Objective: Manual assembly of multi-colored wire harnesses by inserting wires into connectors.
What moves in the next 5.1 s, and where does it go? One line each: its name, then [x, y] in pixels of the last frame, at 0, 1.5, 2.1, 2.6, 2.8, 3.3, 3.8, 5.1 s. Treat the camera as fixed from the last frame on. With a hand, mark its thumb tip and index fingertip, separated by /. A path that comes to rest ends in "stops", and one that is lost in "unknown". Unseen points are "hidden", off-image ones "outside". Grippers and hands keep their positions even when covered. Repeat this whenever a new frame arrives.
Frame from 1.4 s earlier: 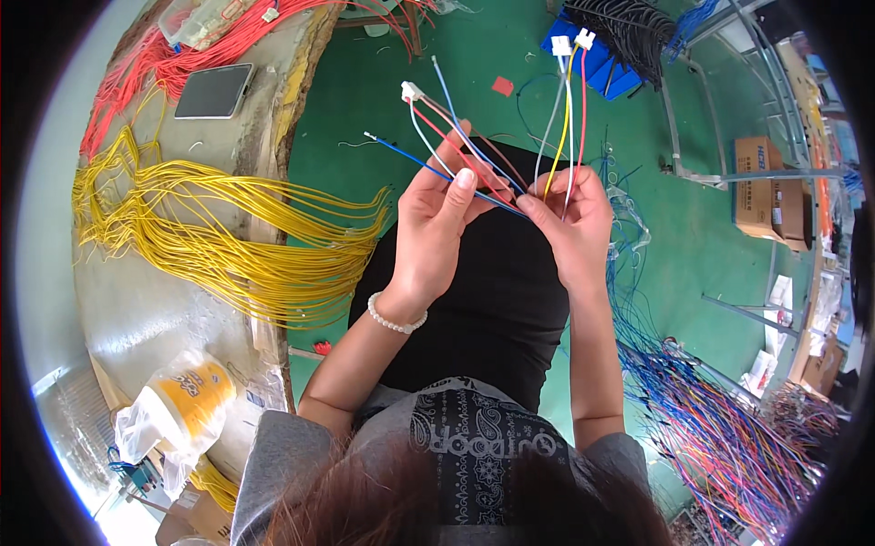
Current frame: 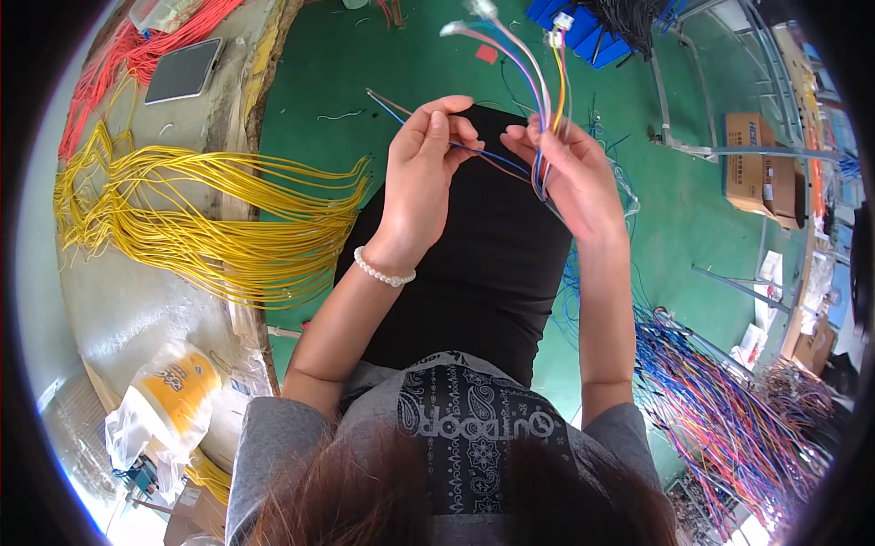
multi-colored wire harness with black sleeve: [543, 184] [482, 143] [475, 36] [478, 60] [457, 58] [472, 74] [496, 135] [451, 138]
left hand: [448, 111]/[471, 105] [468, 101]/[481, 63] unknown
right hand: [543, 131]/[526, 122] [525, 131]/[535, 87] [466, 48]/[446, 66] [485, 71]/[455, 83] [467, 69]/[436, 82] [481, 71]/[445, 90] [513, 130]/[472, 141] [432, 154]/[417, 152]

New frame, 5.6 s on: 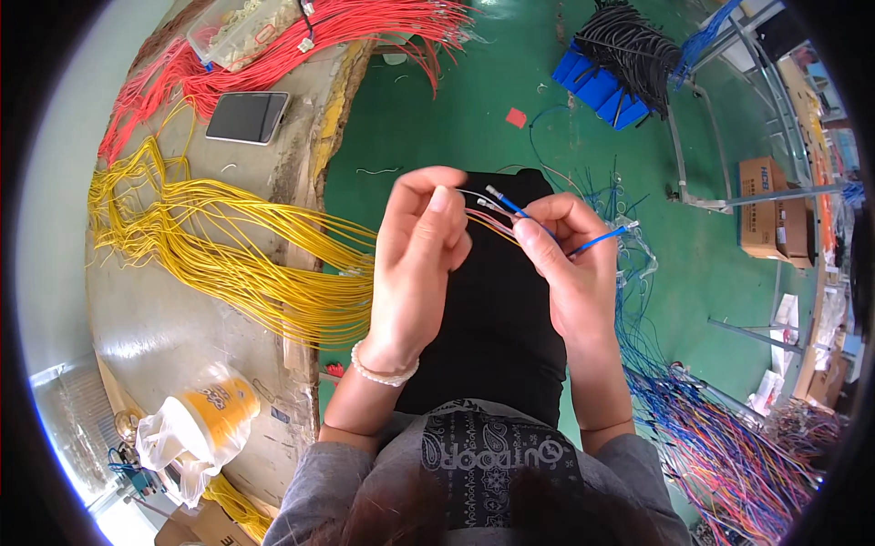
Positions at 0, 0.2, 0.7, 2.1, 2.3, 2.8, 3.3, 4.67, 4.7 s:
multi-colored wire harness with black sleeve: [536, 235] [557, 243] [561, 242] [539, 249] [533, 251] [523, 237] [533, 240] [524, 238] [522, 239]
white plastic connector housing: hidden [439, 212] [472, 218] [480, 232] [486, 233] [483, 229] [481, 248] [472, 241] [475, 242]
left hand: [444, 196]/[463, 192] [438, 202]/[453, 194] [459, 219]/[475, 199] [478, 228]/[478, 213] [478, 226]/[478, 213] [476, 228]/[478, 205] [477, 245]/[476, 231] [464, 226]/[469, 221] [464, 227]/[469, 221]
right hand: [517, 225]/[525, 221] [536, 228]/[543, 219] [541, 237]/[551, 226] [516, 252]/[518, 238] [506, 250]/[507, 236] [534, 219]/[524, 243] [523, 238]/[533, 230] [501, 253]/[517, 251] [500, 253]/[516, 252]

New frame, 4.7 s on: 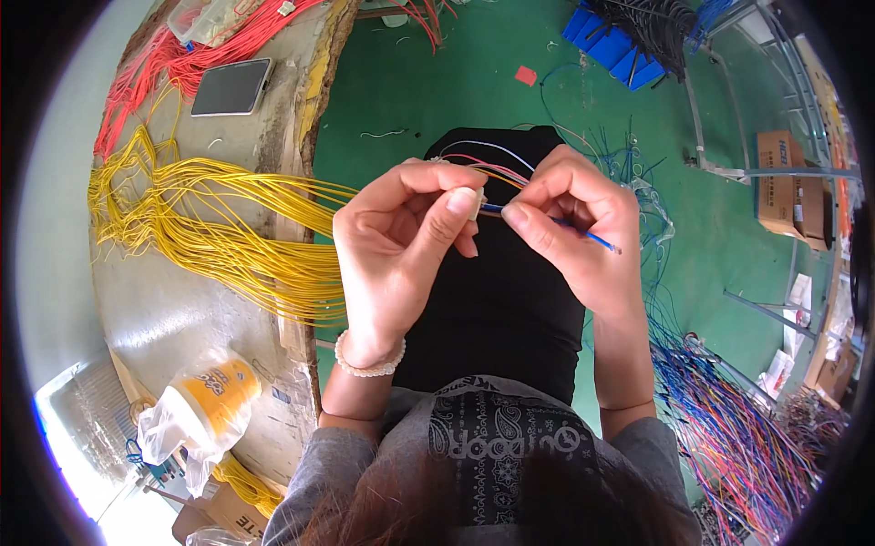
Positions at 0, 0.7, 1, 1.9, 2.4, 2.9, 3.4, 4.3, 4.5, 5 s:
multi-colored wire harness with black sleeve: [533, 198] [530, 204] [533, 202] [520, 194] [495, 172] [491, 152] [466, 135] [507, 171] [541, 184] [559, 189]
white plastic connector housing: [477, 202] [499, 214] [494, 209] [479, 195] [475, 185] [449, 174] [430, 167] [482, 217] [500, 236] [515, 247]
left hand: [463, 185]/[469, 178] [496, 213]/[504, 187] [487, 199]/[489, 190] [463, 177]/[471, 169] [466, 180]/[473, 165] [450, 169]/[461, 173] [425, 163]/[432, 159] [482, 216]/[486, 207] [493, 225]/[495, 207] [502, 235]/[499, 234]
right hand: [508, 215]/[526, 213] [534, 173]/[541, 160] [517, 193]/[525, 166] [523, 200]/[531, 207] [500, 187]/[509, 193] [310, 28]/[311, 21] [303, 30]/[305, 24] [496, 241]/[485, 197] [523, 257]/[525, 211] [514, 266]/[532, 229]

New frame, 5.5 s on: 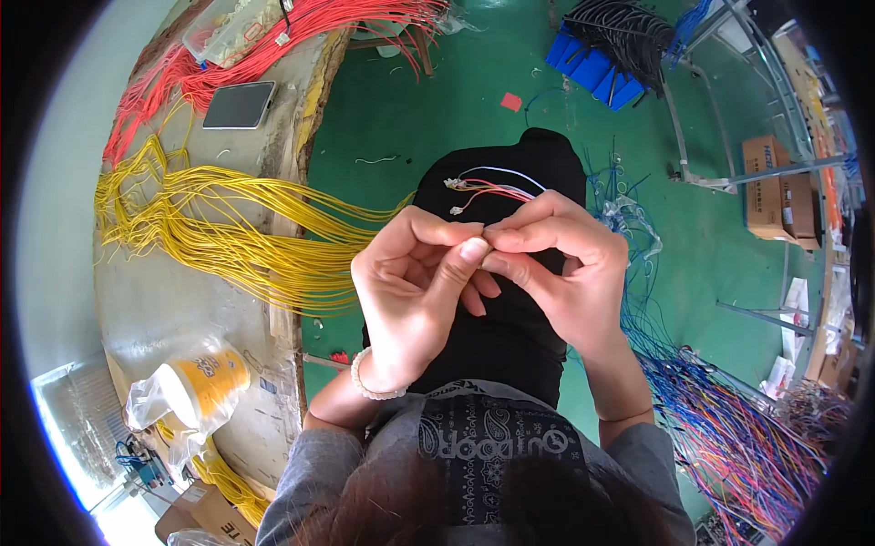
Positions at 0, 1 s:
multi-colored wire harness with black sleeve: [522, 195] [767, 278]
left hand: [474, 237]/[471, 238] [740, 244]/[786, 194]
right hand: [486, 258]/[492, 238] [770, 324]/[790, 306]

